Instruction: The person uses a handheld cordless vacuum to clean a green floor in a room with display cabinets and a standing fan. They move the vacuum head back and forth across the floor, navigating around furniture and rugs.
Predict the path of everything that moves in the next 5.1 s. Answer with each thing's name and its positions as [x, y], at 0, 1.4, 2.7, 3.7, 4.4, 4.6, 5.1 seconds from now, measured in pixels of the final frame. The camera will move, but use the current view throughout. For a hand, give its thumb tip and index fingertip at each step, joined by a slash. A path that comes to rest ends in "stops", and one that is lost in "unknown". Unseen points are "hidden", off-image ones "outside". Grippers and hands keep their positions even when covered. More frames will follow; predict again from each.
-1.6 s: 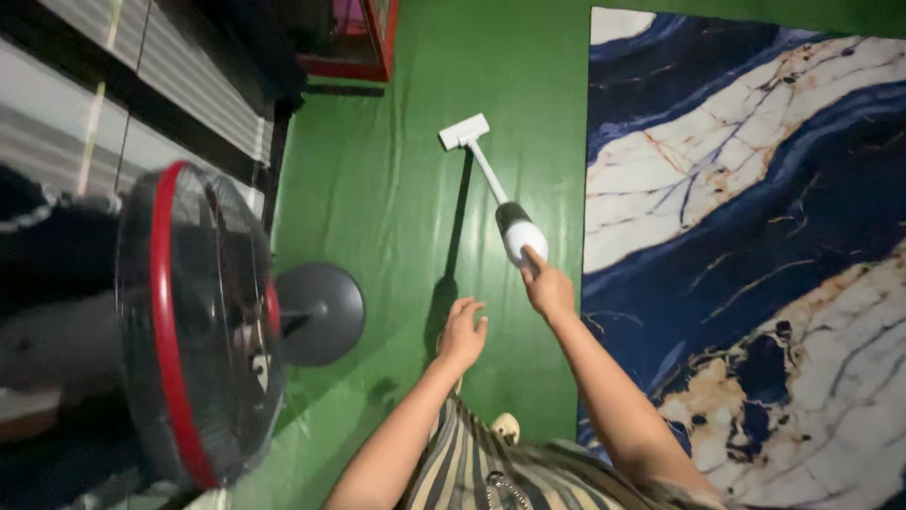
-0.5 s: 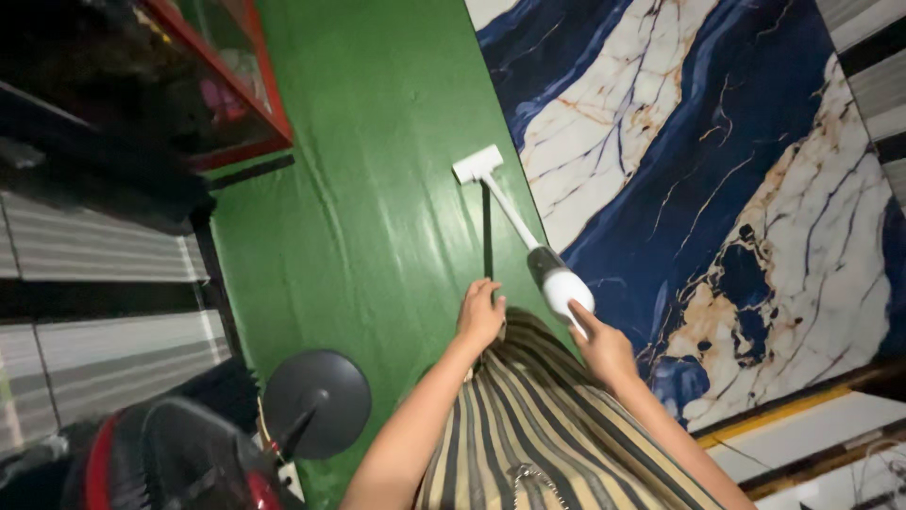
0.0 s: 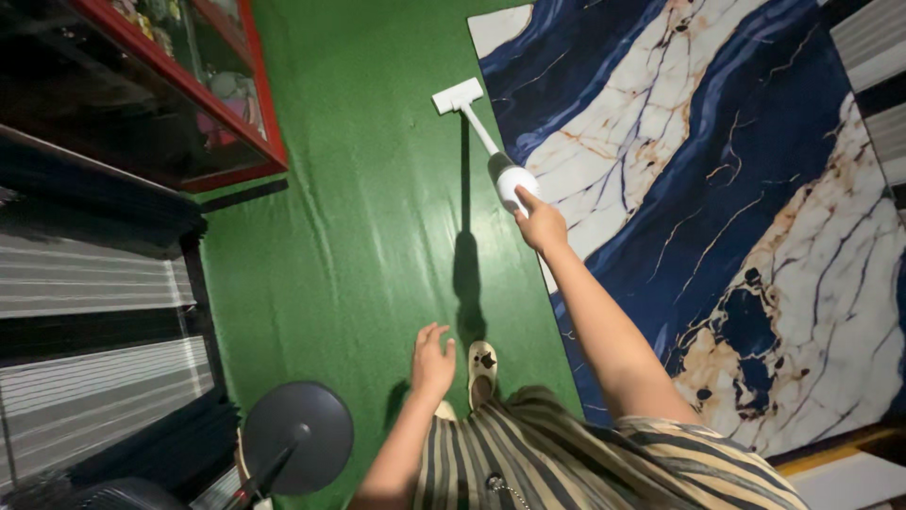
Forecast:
white cordless stick vacuum: [500, 164] [574, 442] [515, 409] outside [425, 440] [429, 490] outside
left hand: [450, 340]/[444, 327] outside/[498, 509] outside outside outside outside outside
right hand: [515, 213]/[517, 187] outside/[606, 491] [556, 480]/[558, 436] outside [447, 487]/[453, 449] outside outside

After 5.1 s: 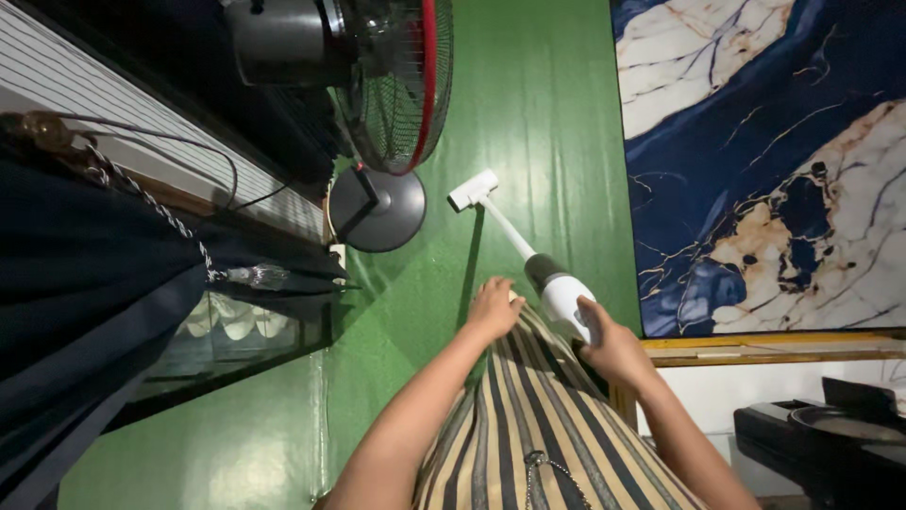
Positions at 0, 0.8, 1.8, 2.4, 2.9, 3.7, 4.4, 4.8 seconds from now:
white cordless stick vacuum: [539, 268] [484, 94] [520, 207] [538, 162] [587, 307] [616, 135] [563, 410] [619, 349]
left hand: [521, 299]/[509, 279] [470, 262]/[457, 255] [472, 298]/[459, 286] [491, 252]/[482, 240] [500, 295]/[497, 280] [509, 222]/[506, 206] [492, 355]/[502, 337] [502, 369]/[509, 352]
right hand: [588, 349]/[584, 295] [517, 159]/[520, 123] [565, 255]/[566, 231] [583, 204]/[586, 186] [612, 382]/[626, 361] [613, 183]/[627, 170] [545, 497]/[573, 480] [613, 438]/[631, 408]

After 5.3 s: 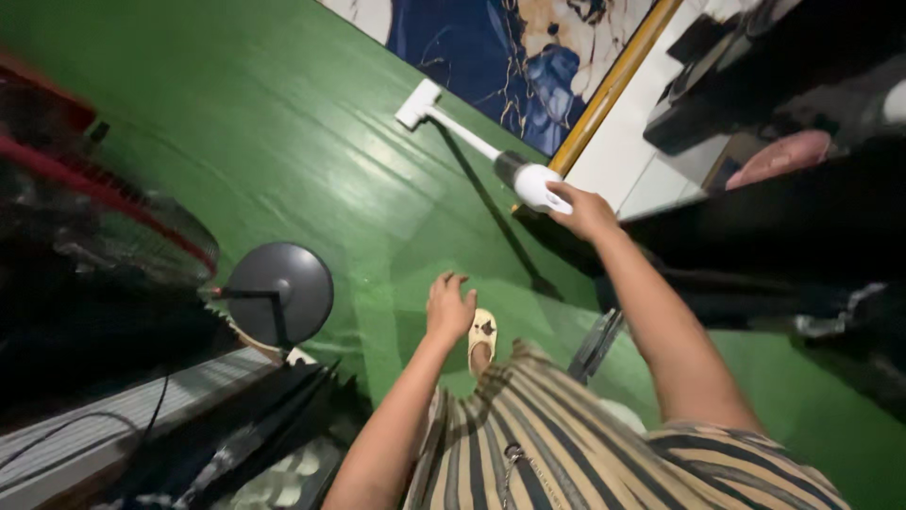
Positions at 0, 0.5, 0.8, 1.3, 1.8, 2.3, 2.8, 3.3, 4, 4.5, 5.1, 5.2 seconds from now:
white cordless stick vacuum: [507, 164] [518, 316] [497, 312] [494, 351] [428, 231] [424, 334] [376, 316] [398, 396] [363, 433] [367, 503] outside outside
left hand: [473, 294]/[463, 277] [451, 363]/[448, 345] [441, 383]/[438, 365] [459, 376]/[464, 356] [433, 361]/[425, 340] [430, 368]/[429, 339] [395, 388]/[390, 358] [414, 415]/[410, 389] [384, 478]/[379, 457] [369, 492]/[365, 468] [405, 485]/[410, 455] [410, 489]/[420, 460]
right hand: [549, 216]/[547, 184] [530, 382]/[545, 350] [490, 373]/[512, 346] [523, 448]/[527, 400] [472, 289]/[465, 253] [488, 411]/[473, 360] [421, 384]/[418, 341] [441, 493]/[439, 444] [390, 496]/[394, 460] outside outside outside

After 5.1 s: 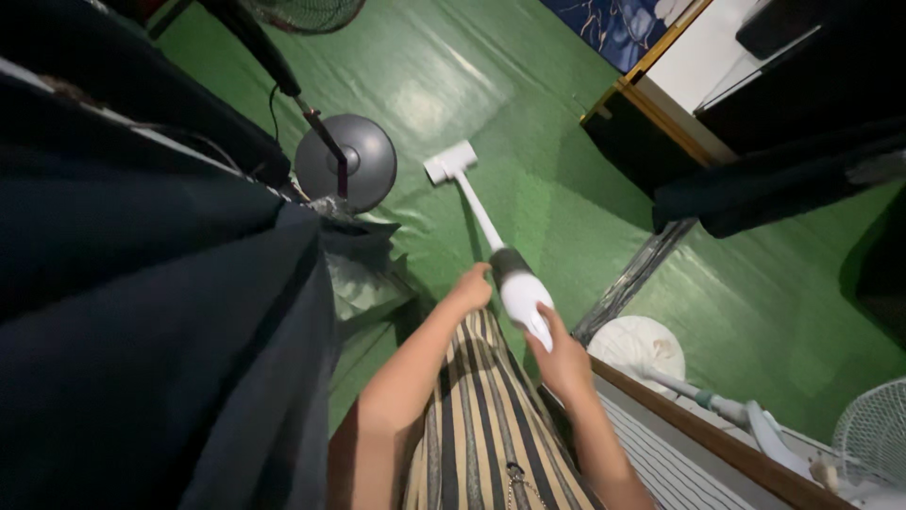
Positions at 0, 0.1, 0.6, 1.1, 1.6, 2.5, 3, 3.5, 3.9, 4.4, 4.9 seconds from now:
white cordless stick vacuum: [505, 261] [510, 268] [497, 149] [528, 202] [553, 178] [589, 292] [547, 509] [585, 360] [585, 342] outside [561, 429]
left hand: [481, 283]/[486, 263] [486, 286]/[496, 267] [464, 248]/[466, 228] [486, 249]/[481, 235] [496, 249]/[492, 234] [528, 302]/[531, 286] [518, 429]/[524, 411] [516, 414]/[522, 394] [505, 404]/[511, 384] outside/[502, 505] [508, 459]/[520, 448]
right hand: [528, 335]/[541, 303] [527, 344]/[542, 311] [505, 212]/[517, 188] [532, 271]/[548, 248] [549, 243]/[568, 222] [560, 361]/[585, 340] outside [544, 411]/[573, 398] [547, 387]/[576, 376] outside [514, 474]/[542, 468]

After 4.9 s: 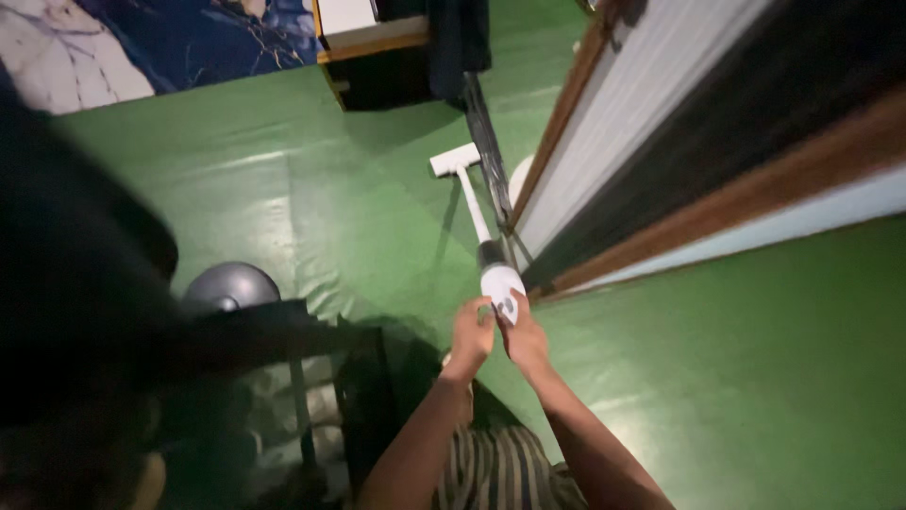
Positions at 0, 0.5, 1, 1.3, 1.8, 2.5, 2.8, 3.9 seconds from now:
white cordless stick vacuum: [490, 252] [476, 172] [526, 331] [522, 339] [489, 180] [546, 390] [557, 435] [493, 341]
left hand: [489, 313]/[487, 297] [453, 282]/[452, 267] [505, 358]/[506, 343] [497, 366]/[497, 349] [464, 300]/[461, 286] [580, 421]/[550, 395] [600, 452]/[571, 424] [531, 396]/[515, 368]
right hand: [500, 315]/[515, 290] [482, 222]/[499, 204] [540, 409]/[558, 376] [529, 422]/[549, 388] [503, 246]/[514, 210] [616, 498]/[605, 439] outside/[631, 493] [564, 404]/[545, 355]

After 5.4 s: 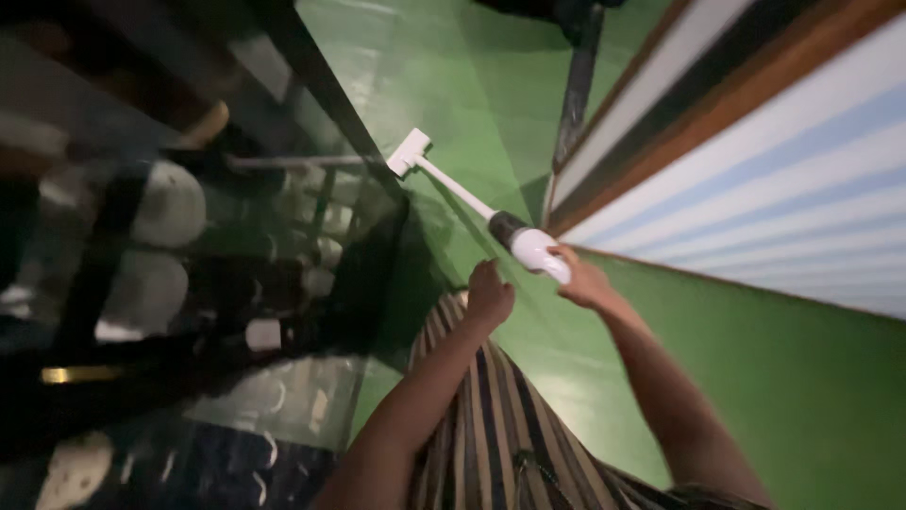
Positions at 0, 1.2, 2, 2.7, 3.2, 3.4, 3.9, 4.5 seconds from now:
white cordless stick vacuum: [504, 227] [444, 175] [530, 354] [515, 146] [526, 316] [514, 392] [508, 311] [541, 162]
left hand: [507, 283]/[494, 256] [446, 250]/[439, 223] [540, 411]/[545, 380] [466, 255]/[468, 228] [522, 368]/[529, 342] [532, 438]/[543, 406] [508, 361]/[510, 340] [481, 236]/[488, 208]
right hand: [563, 291]/[553, 249] [476, 234]/[474, 200] [542, 455]/[560, 416] [516, 208]/[531, 180] [521, 402]/[546, 371] [503, 489]/[537, 459] [500, 378]/[524, 357] [527, 212]/[554, 203]

